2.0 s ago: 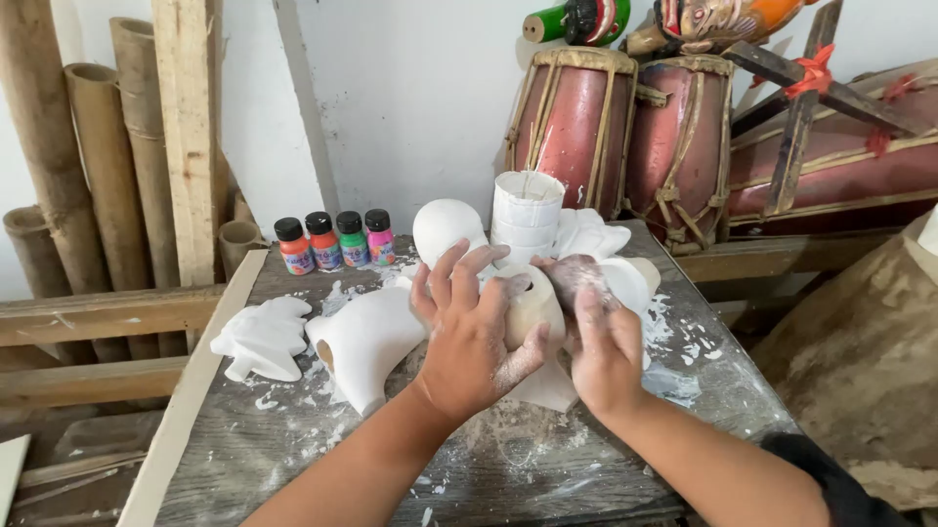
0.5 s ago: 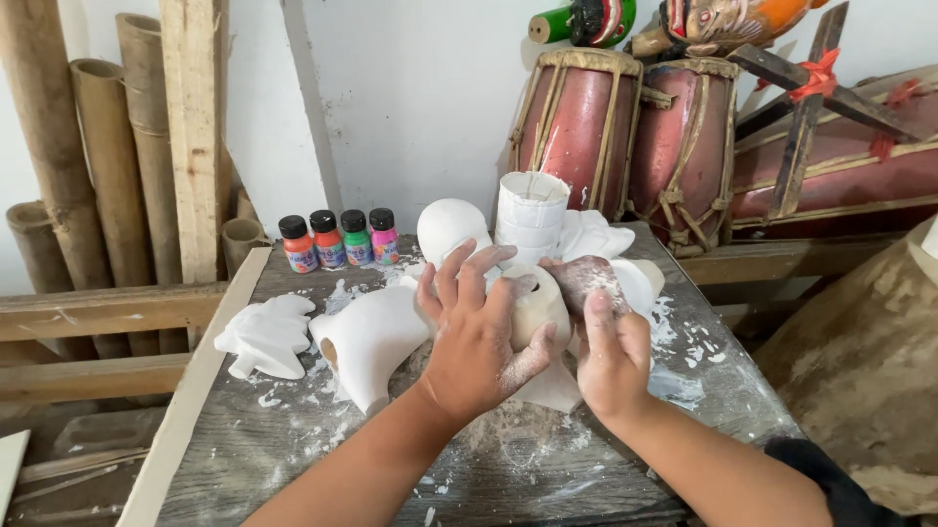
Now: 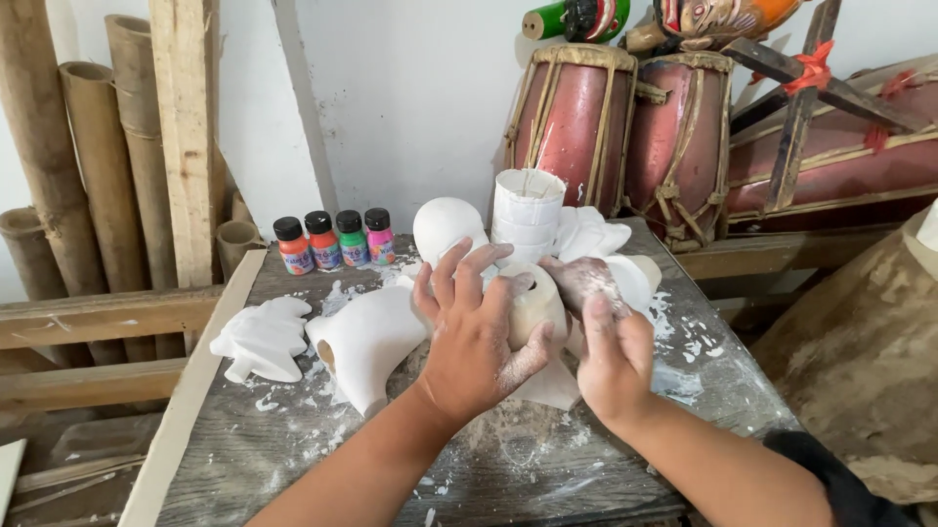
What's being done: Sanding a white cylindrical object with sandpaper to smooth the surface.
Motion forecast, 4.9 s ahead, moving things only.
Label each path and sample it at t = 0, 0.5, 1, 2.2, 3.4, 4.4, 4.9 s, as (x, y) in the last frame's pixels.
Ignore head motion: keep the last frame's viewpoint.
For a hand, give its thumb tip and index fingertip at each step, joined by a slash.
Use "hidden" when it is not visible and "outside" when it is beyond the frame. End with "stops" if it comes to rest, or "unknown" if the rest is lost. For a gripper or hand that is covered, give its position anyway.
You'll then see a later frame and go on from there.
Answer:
right hand: (600, 299)/(581, 354) (598, 284)/(583, 347) (571, 292)/(575, 340) (563, 284)/(560, 331) (562, 282)/(562, 331) stops

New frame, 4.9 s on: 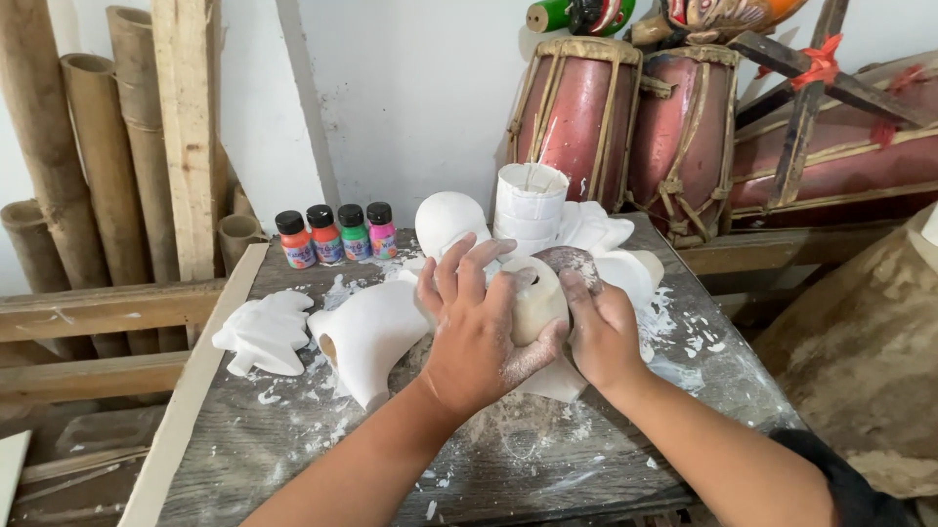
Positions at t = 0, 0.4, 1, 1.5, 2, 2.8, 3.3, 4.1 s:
pale carved wooden puppet torso: (538, 318) (539, 317) (536, 317) (521, 322) (506, 311) (520, 307) stops
left hand: (560, 326)/(524, 285) (562, 326)/(526, 283) (561, 329)/(526, 280) (510, 312)/(513, 254) (532, 295)/(475, 241) (550, 305)/(497, 245) (548, 305)/(498, 251) (551, 308)/(499, 256)
right hand: (568, 281)/(566, 331) (582, 282)/(560, 329) (564, 260)/(553, 312) (585, 268)/(581, 332) (569, 261)/(570, 315) (562, 275)/(566, 319) (561, 270)/(567, 317) (559, 278)/(552, 331)

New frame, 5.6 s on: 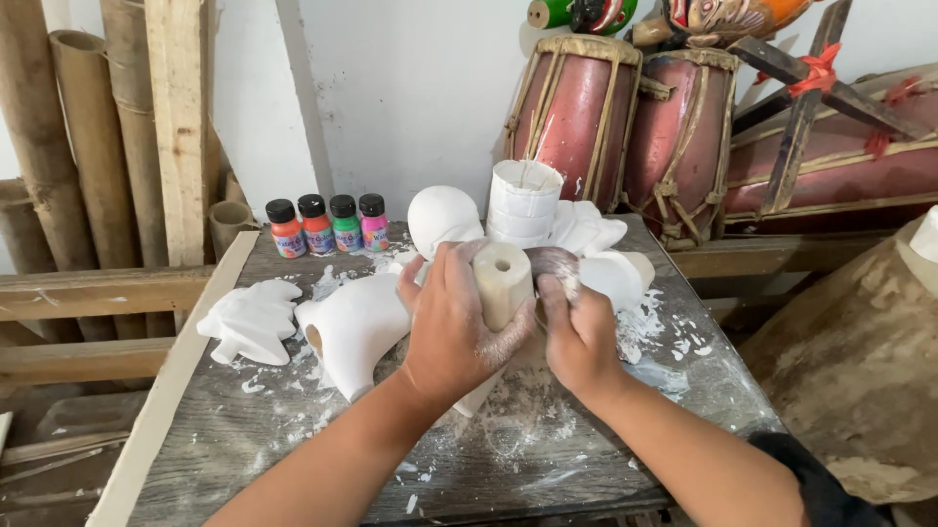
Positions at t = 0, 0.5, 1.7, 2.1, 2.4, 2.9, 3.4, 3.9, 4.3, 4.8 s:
right hand: (548, 285)/(548, 336) (564, 289)/(567, 339) (556, 282)/(559, 336) (545, 277)/(550, 329) (538, 277)/(547, 322) (561, 287)/(554, 334) (562, 287)/(544, 332) (546, 284)/(550, 334) (545, 280)/(544, 332) (541, 284)/(536, 331)

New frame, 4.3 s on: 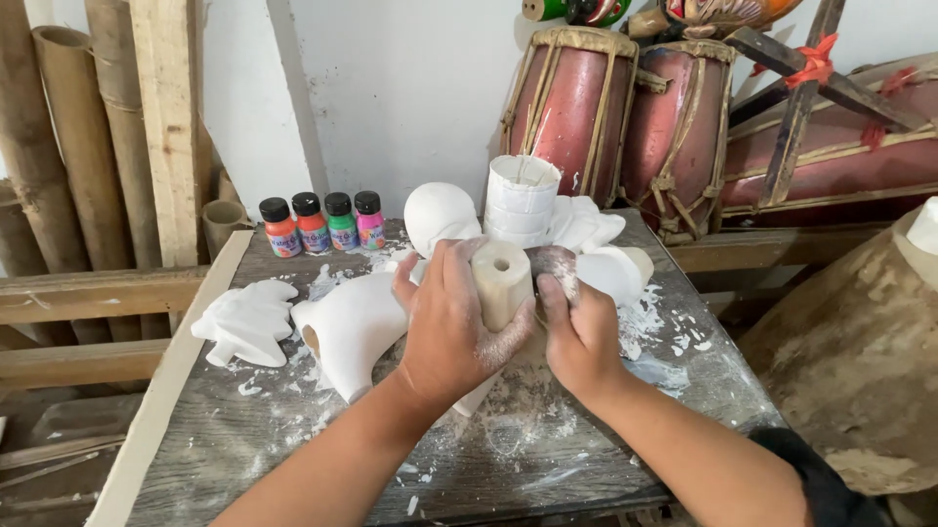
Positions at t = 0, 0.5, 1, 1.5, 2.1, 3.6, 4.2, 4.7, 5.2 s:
reddish-brown sandpaper: (554, 268) (551, 265) (564, 267) (553, 265) (552, 265) (549, 265) (545, 265) (575, 274) (548, 267)
right hand: (545, 278)/(544, 330) (542, 282)/(537, 329) (562, 283)/(561, 331) (544, 278)/(547, 328) (549, 273)/(549, 324) (541, 270)/(548, 321) (532, 267)/(544, 313) (577, 287)/(577, 341) (532, 257)/(534, 309)

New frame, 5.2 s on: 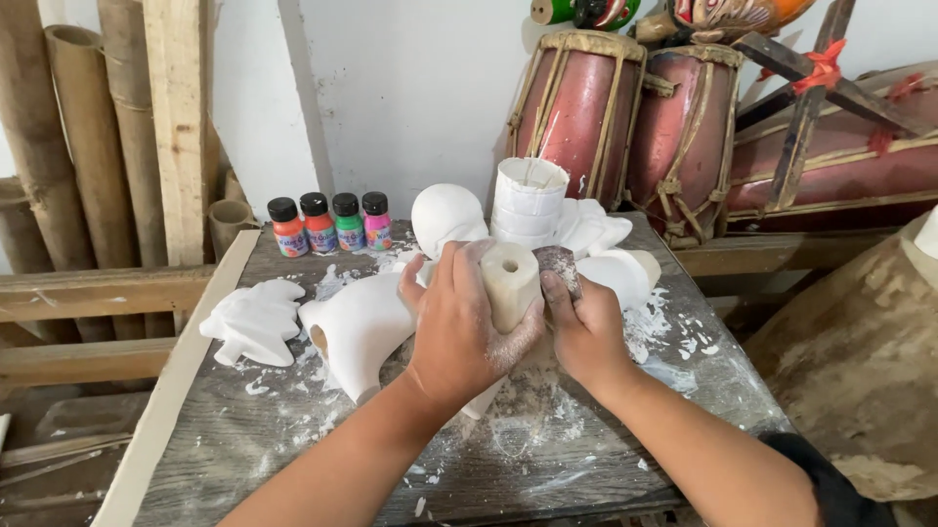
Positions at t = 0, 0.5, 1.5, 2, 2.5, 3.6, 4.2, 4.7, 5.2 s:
pale carved wooden puppet torso: (509, 307) (508, 308) (510, 308) (508, 306) (514, 309) (518, 313) (527, 317) (525, 311) (520, 312)
reddish-brown sandpaper: (557, 268) (566, 266) (561, 266) (560, 263) (585, 270) (564, 262) (583, 276) (567, 263) (580, 266)
left hand: (538, 306)/(489, 251) (542, 306)/(491, 250) (541, 305)/(492, 249) (539, 305)/(489, 247) (543, 311)/(495, 257) (547, 323)/(511, 254) (561, 334)/(516, 266) (551, 318)/(512, 274) (547, 319)/(501, 281)
right hand: (541, 258)/(542, 310) (561, 280)/(561, 330) (544, 265)/(547, 322) (542, 270)/(549, 322) (585, 289)/(573, 336) (559, 269)/(557, 316) (565, 263)/(561, 312) (558, 272)/(558, 322) (584, 278)/(573, 332)

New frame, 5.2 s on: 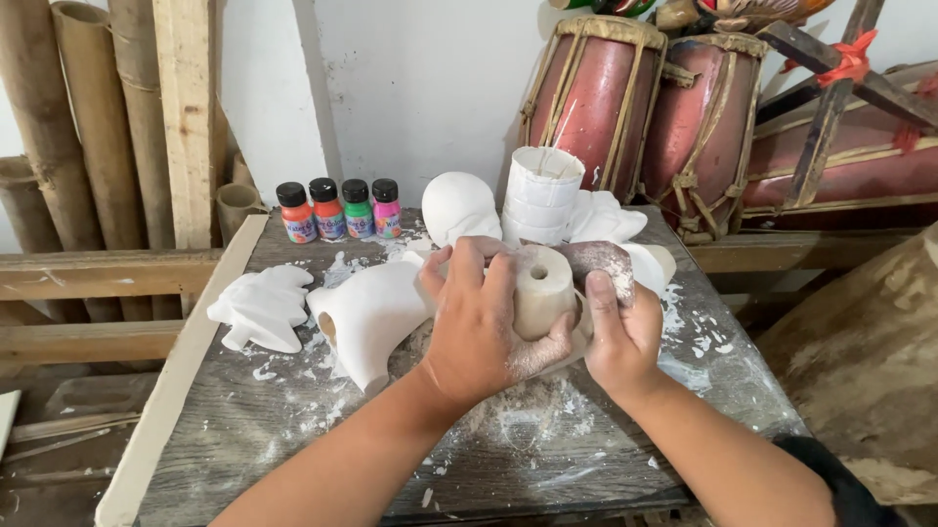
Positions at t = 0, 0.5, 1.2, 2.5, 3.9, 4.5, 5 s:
pale carved wooden puppet torso: (538, 309) (536, 306) (536, 310) (563, 306) (535, 305) stops
reddish-brown sandpaper: (599, 263) (587, 261) (600, 268) (627, 265) (593, 266) (588, 262) (602, 273)
left hand: (566, 317)/(519, 276) (563, 309)/(518, 270) (564, 317)/(521, 274) (582, 330)/(556, 255) (566, 309)/(511, 236) stops
right hand: (604, 276)/(589, 331) (566, 273)/(560, 325) (598, 280)/(589, 329) (625, 275)/(611, 322) (589, 273)/(584, 316) (581, 266)/(587, 315) (597, 282)/(601, 332)

